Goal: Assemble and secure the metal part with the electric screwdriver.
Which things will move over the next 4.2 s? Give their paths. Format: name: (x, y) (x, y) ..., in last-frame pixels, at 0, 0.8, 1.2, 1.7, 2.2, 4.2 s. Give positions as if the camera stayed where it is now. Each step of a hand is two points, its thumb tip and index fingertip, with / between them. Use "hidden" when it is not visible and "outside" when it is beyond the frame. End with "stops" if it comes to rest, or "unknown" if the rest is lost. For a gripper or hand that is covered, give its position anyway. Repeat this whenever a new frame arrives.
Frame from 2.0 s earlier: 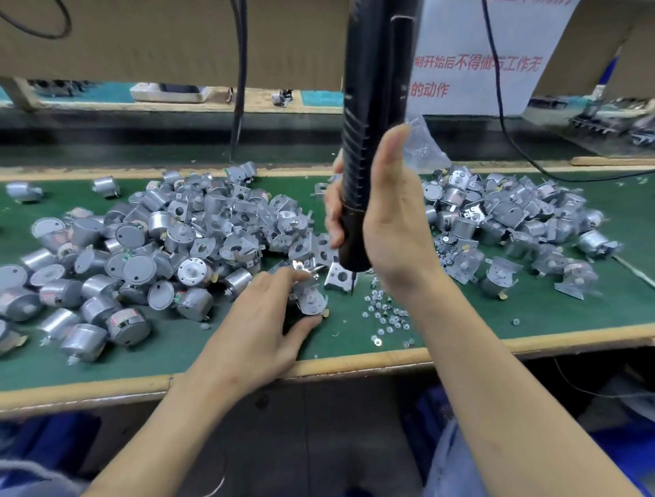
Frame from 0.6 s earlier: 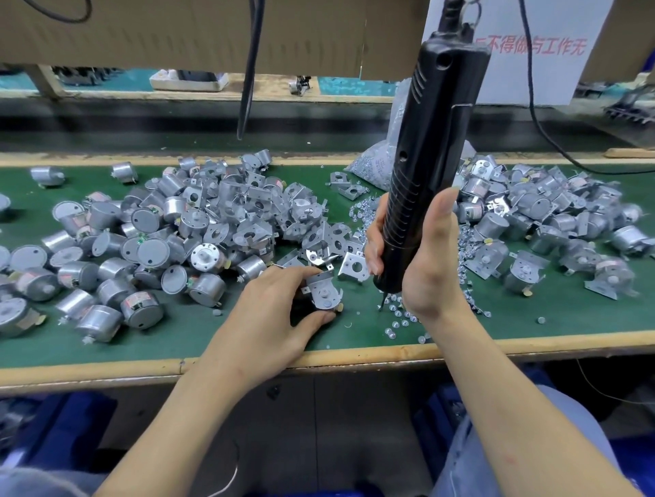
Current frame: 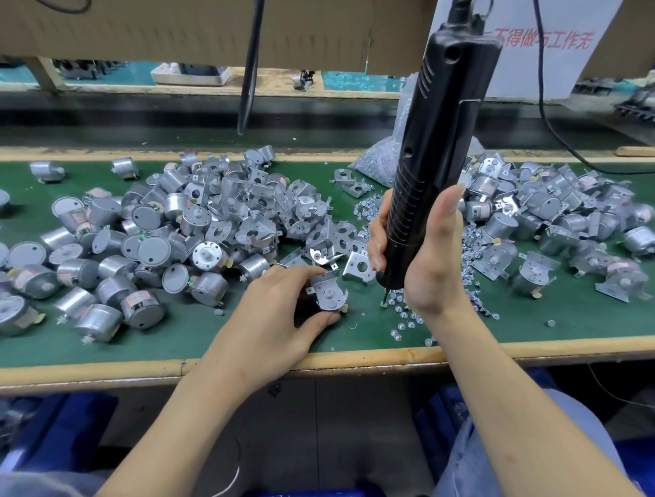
black electric screwdriver: (434, 154) (398, 106) (373, 108) (364, 115) (358, 122) (257, 83)
small silver screw: (384, 304) (345, 282) (325, 282) (324, 284) (324, 288) hidden
right hand: (447, 170)/(376, 217) (417, 118)/(338, 177) (371, 131)/(313, 187) (363, 132)/(310, 195) (354, 133)/(313, 210) unknown

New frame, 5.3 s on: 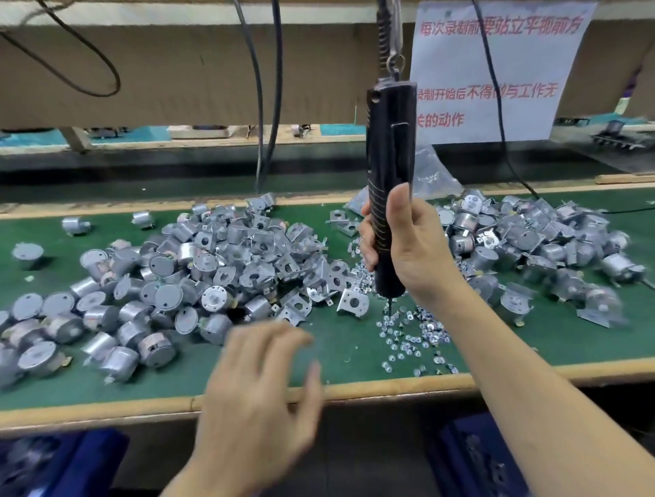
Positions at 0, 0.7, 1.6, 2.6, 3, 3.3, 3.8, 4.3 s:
black electric screwdriver: hidden (403, 206) (409, 204) (406, 211) (407, 200) (391, 197) (371, 212) (366, 213)
round silver motor: (215, 299) (218, 301) (295, 358) (323, 347) stops

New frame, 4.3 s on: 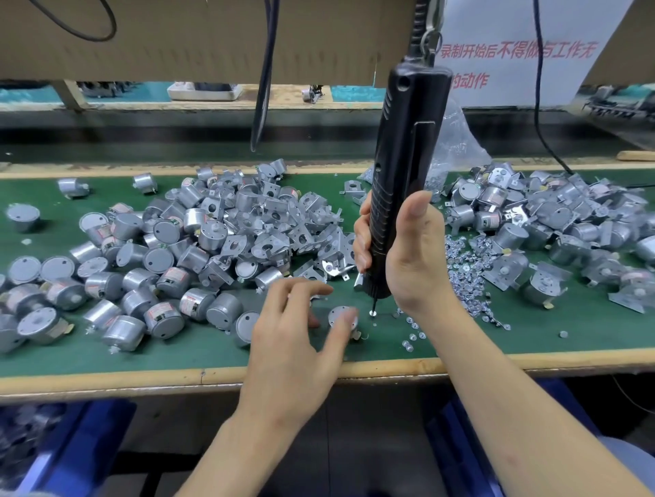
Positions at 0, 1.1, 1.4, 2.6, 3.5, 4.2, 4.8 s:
black electric screwdriver: (405, 174) (403, 173) (400, 175) (390, 139) (369, 150) (363, 162) (410, 135)
metal mounting bracket: hidden (322, 302) (339, 314) (338, 316) (339, 319) (340, 321) (339, 310)
small silver screw: (372, 314) (374, 313) (372, 312) (340, 322) (335, 326) (339, 330) hidden
left hand: (352, 308)/(336, 292) (330, 317)/(329, 276) (341, 329)/(345, 286) (340, 333)/(348, 296) (348, 338)/(343, 314) (350, 338)/(336, 316) (356, 336)/(346, 294)
right hand: (415, 181)/(357, 217) (408, 180)/(357, 214) (408, 180)/(354, 214) (406, 154)/(330, 199) (373, 175)/(317, 219) (364, 180)/(322, 246) (435, 132)/(363, 180)

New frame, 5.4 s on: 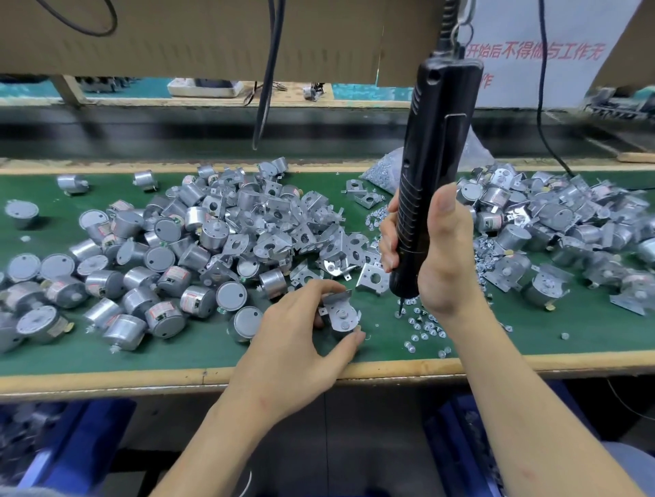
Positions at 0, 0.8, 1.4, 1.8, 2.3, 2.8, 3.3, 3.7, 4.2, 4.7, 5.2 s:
black electric screwdriver: (430, 174) (429, 176) (384, 127) (373, 133) (360, 136) (358, 142) (370, 144) (394, 36) (394, 36) (394, 36) (350, 92)
round silver motor: (344, 321) (343, 321) (343, 319) (344, 320) (344, 320) (344, 321) (345, 320) (357, 318) (582, 240) hidden hidden
round silver motor: (246, 324) (246, 324) (246, 324) (246, 324) (246, 324) (246, 324) (246, 324) (246, 324) (246, 324) (246, 324) (272, 318)
metal mounting bracket: (341, 310) (340, 310) (341, 311) (343, 313) (343, 314) (342, 314) (344, 314) (355, 308) (562, 235) hidden hidden
small silver screw: (399, 314) (400, 311) (359, 301) (343, 301) (340, 305) (340, 306) hidden hidden hidden hidden hidden
left hand: (364, 335)/(351, 295) (356, 334)/(345, 294) (353, 334)/(347, 293) (353, 334)/(342, 293) (355, 331)/(345, 289) (352, 330)/(343, 294) (356, 331)/(344, 291) (365, 332)/(356, 292) (519, 282)/(486, 223) (514, 296)/(502, 282) (278, 324)/(244, 300)
right hand: (443, 173)/(386, 214) (443, 170)/(386, 213) (406, 139)/(338, 179) (389, 149)/(328, 184) (372, 153)/(320, 204) (365, 152)/(323, 215) (372, 162)/(334, 204) (367, 267)/(377, 246) (594, 221)/(566, 222) (510, 201)/(469, 219) (291, 151)/(321, 124)

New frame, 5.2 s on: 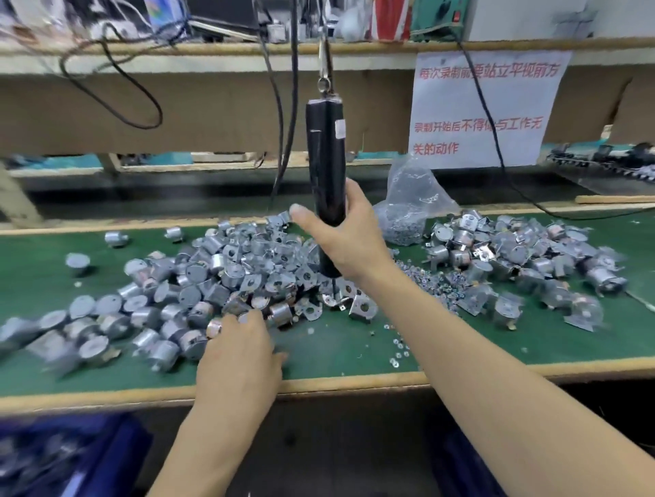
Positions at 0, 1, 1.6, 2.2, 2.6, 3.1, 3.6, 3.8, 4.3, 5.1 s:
black electric screwdriver: (327, 184) (376, 227) (373, 233) (376, 232) (377, 233) (372, 233) (375, 232) (375, 233) (375, 232) (364, 225)
round silver motor: (281, 341) (321, 332) (327, 335) (336, 337) stops
metal mounting bracket: (308, 309) (308, 309) (308, 309) (313, 314) (315, 317) (319, 320) (323, 321) (320, 324) (312, 329) (335, 332)
left hand: (285, 346)/(258, 326) (322, 345)/(324, 317) (339, 347)/(323, 336) (367, 340)/(353, 324) (372, 326)/(354, 306) (327, 351)/(316, 325) (312, 348)/(323, 318) (319, 343)/(310, 329) (319, 337)/(309, 316) (347, 345)/(335, 312)
right hand: (294, 212)/(316, 191) (392, 216)/(353, 245) (388, 219)/(357, 256) (390, 222)/(363, 259) (390, 223)/(365, 260) (385, 226)/(361, 260) (385, 227)/(361, 264) (384, 228)/(362, 263) (386, 228)/(361, 261) (381, 222)/(354, 249)

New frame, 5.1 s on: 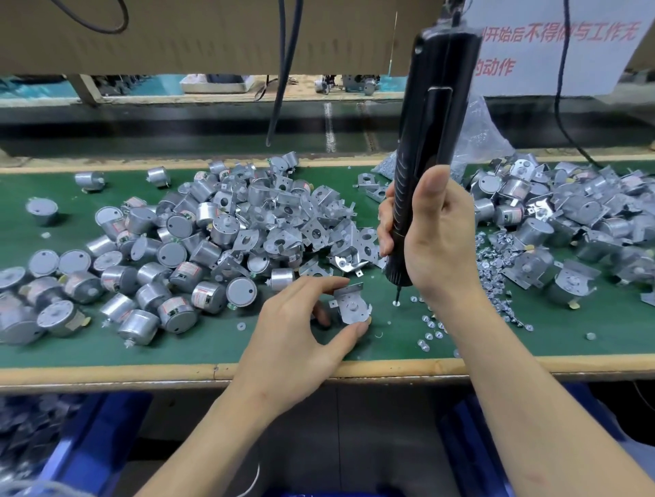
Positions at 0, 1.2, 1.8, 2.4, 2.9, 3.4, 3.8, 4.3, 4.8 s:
black electric screwdriver: (428, 152) (376, 126) (367, 120) (360, 118) (455, 135) (469, 164) (461, 161) (460, 152) (453, 150)
small silver screw: (396, 303) (346, 294) (348, 298) hidden hidden hidden hidden hidden hidden
right hand: (443, 154)/(385, 200) (377, 128)/(333, 189) (366, 135)/(335, 204) (344, 133)/(333, 202) (470, 130)/(410, 187) (481, 164)/(418, 214) (469, 162)/(414, 215) (469, 153)/(409, 205) (459, 149)/(403, 204)

